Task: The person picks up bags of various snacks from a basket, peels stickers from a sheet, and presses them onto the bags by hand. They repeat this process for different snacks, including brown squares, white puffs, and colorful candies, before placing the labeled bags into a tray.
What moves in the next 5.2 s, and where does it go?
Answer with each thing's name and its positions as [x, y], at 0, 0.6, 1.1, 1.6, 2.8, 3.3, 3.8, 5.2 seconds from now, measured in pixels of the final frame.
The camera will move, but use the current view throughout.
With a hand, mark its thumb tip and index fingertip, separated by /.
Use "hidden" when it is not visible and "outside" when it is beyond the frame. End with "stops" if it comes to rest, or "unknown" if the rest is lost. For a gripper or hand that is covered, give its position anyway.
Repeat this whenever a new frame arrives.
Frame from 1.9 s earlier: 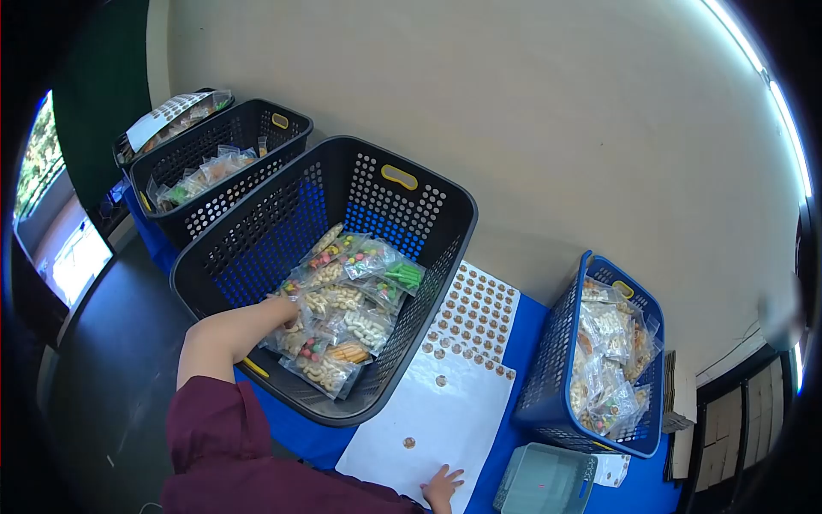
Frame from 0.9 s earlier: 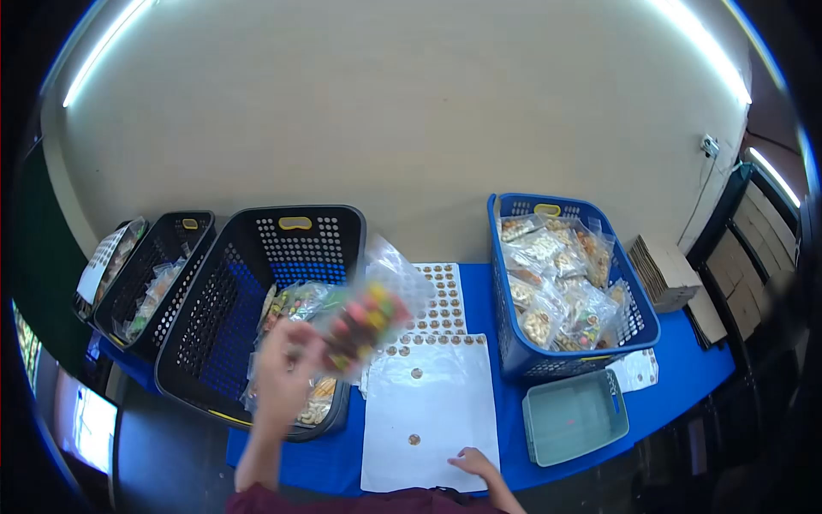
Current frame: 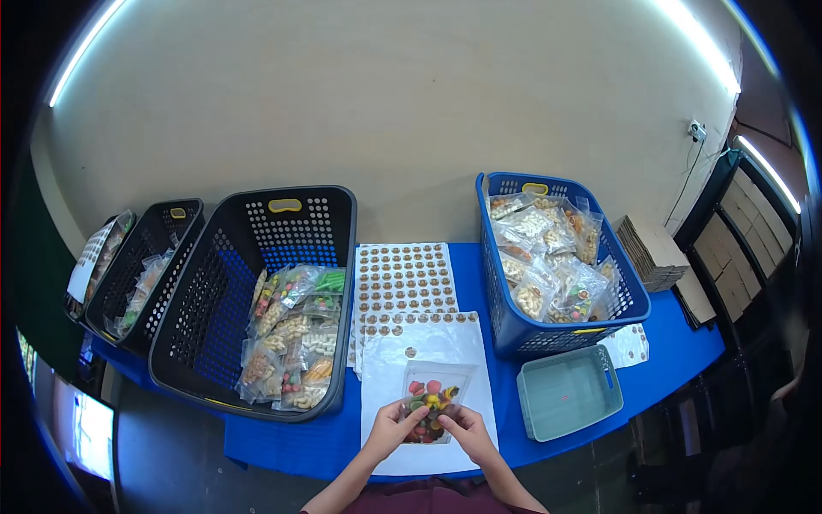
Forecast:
clear bag of colorful candies: [433, 402] [269, 348] [265, 345] [262, 344] [265, 345] [268, 352] [353, 384] [434, 402]
round brown sticker: hidden hidden hidden hidden [406, 341] [406, 360] [372, 394] [446, 414]
left hand: [424, 408]/[427, 404] [267, 363]/[272, 367] [267, 362]/[263, 357] [266, 360]/[264, 356] [268, 361]/[268, 359] [268, 363]/[271, 358] [348, 399]/[352, 392] [436, 421]/[433, 408]
right hand: [441, 420]/[436, 410] [448, 451]/[464, 429] [454, 456]/[472, 443] [397, 349]/[409, 330] [410, 343]/[409, 338] [417, 359]/[414, 354] [390, 400]/[382, 393] [449, 413]/[465, 388]

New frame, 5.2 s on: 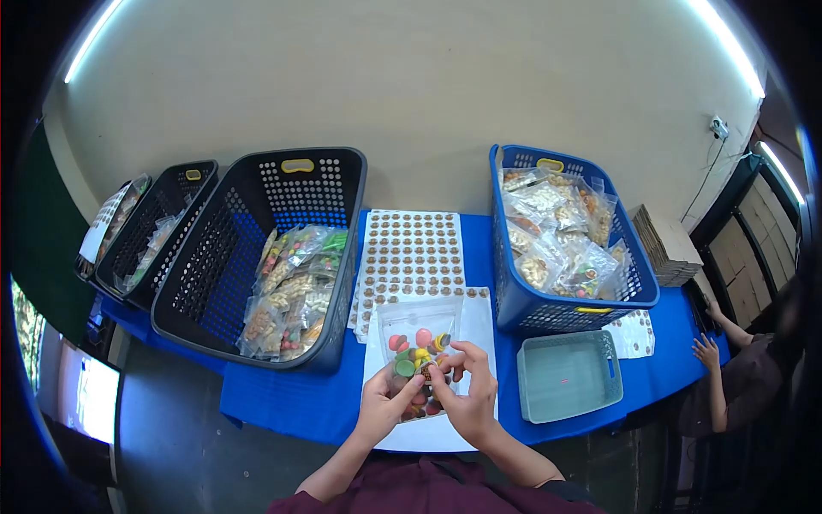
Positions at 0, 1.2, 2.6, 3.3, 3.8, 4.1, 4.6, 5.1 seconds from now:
clear bag of colorful candies: [420, 357] [569, 370] [554, 386] [582, 375] [576, 366] [572, 379] [576, 406] [523, 367]
round brown sticker: [430, 370] [570, 381] [554, 395] [583, 384] [577, 375] [574, 389] hidden hidden
left hand: [420, 378]/[420, 366] [562, 375]/[559, 384] [551, 391]/[542, 381] [584, 388]/[576, 381] [573, 372]/[567, 362] [552, 353]/[556, 355] [580, 385]/[579, 385] [510, 329]/[514, 342]
right hand: [434, 371]/[452, 344] [584, 369]/[574, 361] [564, 398]/[554, 386] [587, 379]/[577, 376] [580, 380]/[574, 365] [579, 385]/[573, 384] [581, 393]/[584, 390] [562, 427]/[559, 421]

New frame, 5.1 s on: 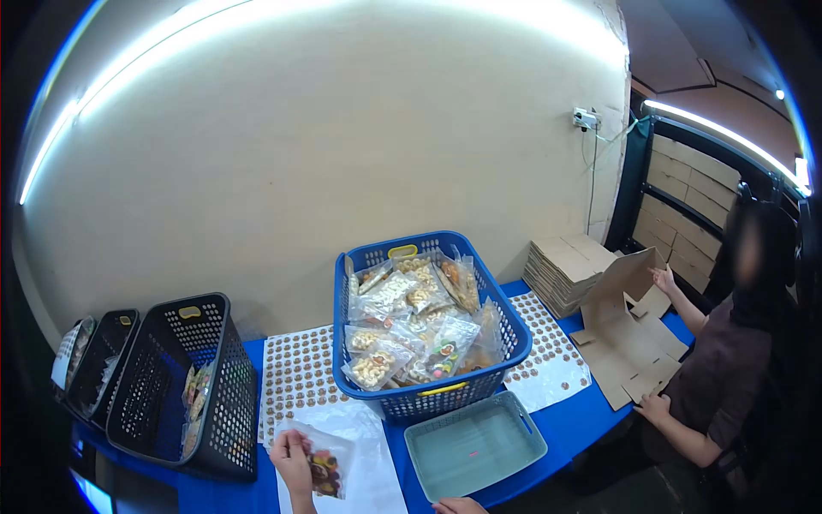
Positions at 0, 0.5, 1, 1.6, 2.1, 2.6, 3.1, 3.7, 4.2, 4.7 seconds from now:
clear bag of colorful candies: [320, 461] [406, 509] [417, 489] [326, 456] [447, 463] [380, 453] [368, 456] [386, 463] [404, 450] [434, 392]
round brown sticker: hidden hidden hidden hidden hidden [386, 462] [373, 470] [390, 476] [404, 463] [429, 406]
left hand: [292, 431]/[306, 441] [428, 474]/[434, 463] [412, 476]/[409, 474] [294, 432]/[303, 440] [400, 459]/[388, 439] [382, 474]/[383, 456] [357, 470]/[362, 456] [394, 472]/[387, 463] [395, 470]/[403, 468] [363, 482]/[366, 466]
right hand: [439, 508]/[436, 502] [420, 502]/[427, 496] [421, 482]/[434, 481] [422, 498]/[430, 496] [436, 487]/[436, 480] [409, 506]/[422, 455] [413, 495]/[408, 491] outside/[408, 503] [432, 503]/[421, 501] [448, 445]/[443, 441]

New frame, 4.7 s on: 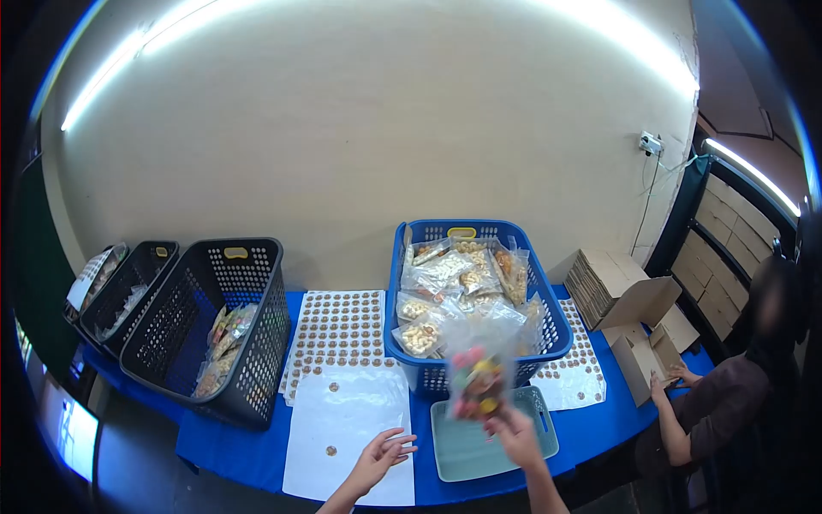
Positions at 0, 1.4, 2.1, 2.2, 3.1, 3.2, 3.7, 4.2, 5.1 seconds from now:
clear bag of colorful candies: [479, 370] [470, 316] stops
clear bag of brown square snacks: hidden hidden hidden hidden [219, 310] [231, 347] [329, 417] [269, 405] [172, 336]
left hand: [399, 445]/[403, 430] [197, 297]/[203, 294] [223, 392]/[223, 373] [223, 392]/[223, 373] [203, 312]/[200, 298] [220, 344]/[214, 337] [286, 421]/[288, 407] [252, 405]/[266, 399] [171, 349]/[173, 343]
right hand: [492, 419]/[487, 415] [356, 484]/[379, 462] [366, 477]/[375, 459] [369, 474]/[374, 458] [365, 468]/[374, 458] [362, 477]/[375, 459] [332, 429]/[331, 429] [280, 444]/[284, 446] [335, 435]/[341, 424]

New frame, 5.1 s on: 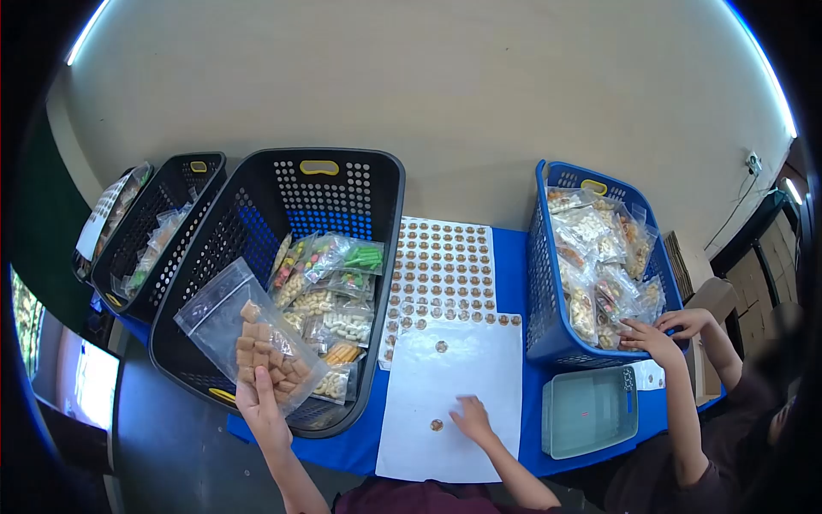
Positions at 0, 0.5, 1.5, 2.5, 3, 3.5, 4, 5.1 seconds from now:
clear bag of brown square snacks: [254, 341] [248, 342] [249, 341] [445, 418] [481, 432] [473, 428] [449, 412] [458, 418]
round brown sticker: hidden hidden [420, 325] [456, 445] [489, 448] [482, 444] [482, 446] [461, 427]
left hand: [259, 369]/[257, 350] [253, 368]/[252, 350] [252, 367]/[255, 352] [426, 436]/[446, 423] [462, 446]/[474, 433] [457, 442]/[467, 429] [435, 418]/[454, 415] [454, 436]/[461, 418]
right hand: [451, 412]/[458, 398] [413, 343]/[427, 322] [425, 328]/[426, 325] [473, 444]/[492, 411] [502, 449]/[526, 424] [492, 444]/[515, 422] [494, 445]/[525, 430] [484, 427]/[518, 398]

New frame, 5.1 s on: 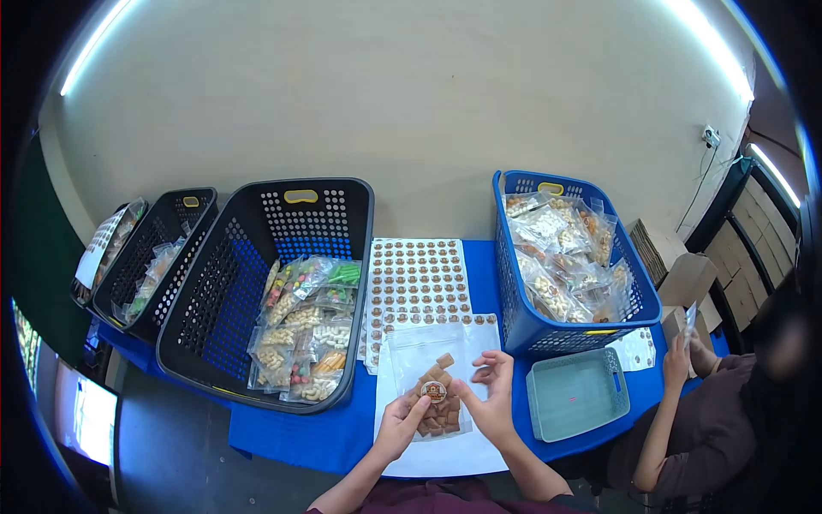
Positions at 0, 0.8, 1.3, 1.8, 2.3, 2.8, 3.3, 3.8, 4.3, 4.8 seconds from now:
clear bag of brown square snacks: [430, 384] [449, 413] [480, 409] [555, 380] [604, 378] [583, 382] [594, 383] [614, 377] [614, 377] [614, 383]
round brown sticker: [434, 392] [450, 419] [479, 416] [556, 387] [603, 386] [582, 388] [594, 389] [612, 383] [614, 383] [613, 389]
left hand: [428, 399]/[435, 386] [448, 417]/[451, 416] [483, 419]/[482, 413] [558, 391]/[557, 394] [607, 389]/[601, 389] [579, 391]/[573, 388] [591, 383]/[587, 383] [611, 386]/[606, 383] [615, 377]/[608, 378] [608, 385]/[600, 384]
right hand: [452, 387]/[480, 359] [457, 414]/[452, 407] [486, 406]/[480, 403] [564, 378]/[554, 373] [604, 378]/[601, 375] [588, 381]/[580, 375] [597, 394]/[589, 388] [619, 380]/[610, 379] [616, 390]/[610, 380] [622, 389]/[613, 385]

